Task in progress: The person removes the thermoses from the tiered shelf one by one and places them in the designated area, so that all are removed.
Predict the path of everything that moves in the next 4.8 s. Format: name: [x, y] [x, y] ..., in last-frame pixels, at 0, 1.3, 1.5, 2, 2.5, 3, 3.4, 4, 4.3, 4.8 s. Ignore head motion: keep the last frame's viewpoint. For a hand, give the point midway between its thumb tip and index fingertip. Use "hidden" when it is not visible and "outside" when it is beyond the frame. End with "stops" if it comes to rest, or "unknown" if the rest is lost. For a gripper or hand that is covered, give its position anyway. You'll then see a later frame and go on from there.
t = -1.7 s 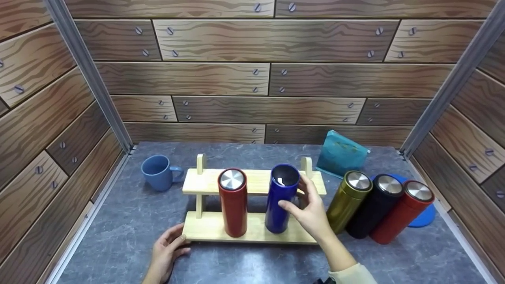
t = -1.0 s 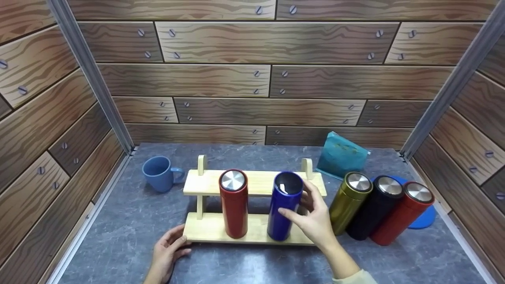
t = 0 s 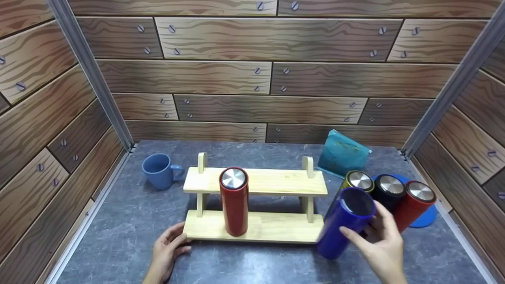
blue thermos with black lid: [346, 222] [357, 226] stops
right hand: [360, 216] [372, 220] [372, 219] [380, 228] [391, 237] [375, 244] [354, 241] [314, 232] [300, 227] [277, 212]

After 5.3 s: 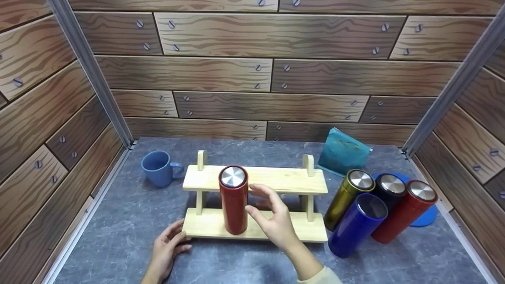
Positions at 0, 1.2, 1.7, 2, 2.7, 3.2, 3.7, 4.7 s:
red thermos with silver lid: [234, 200] [236, 202] [248, 214] [255, 220] [285, 227] [307, 234] [330, 244] [383, 257]
right hand: [257, 199] [245, 189] [255, 201] [264, 206] [295, 215] [322, 221] [347, 234] [403, 250]

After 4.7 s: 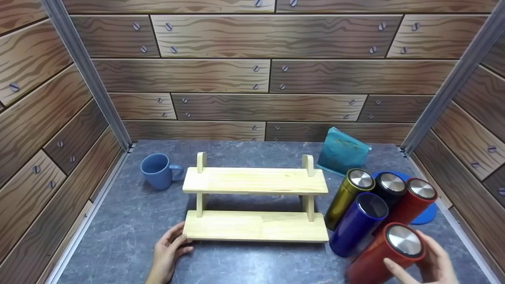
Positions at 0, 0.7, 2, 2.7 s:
red thermos with silver lid: [384, 256] [394, 242] [392, 229] [392, 229]
right hand: [404, 248] [415, 234] [411, 219] [418, 227]

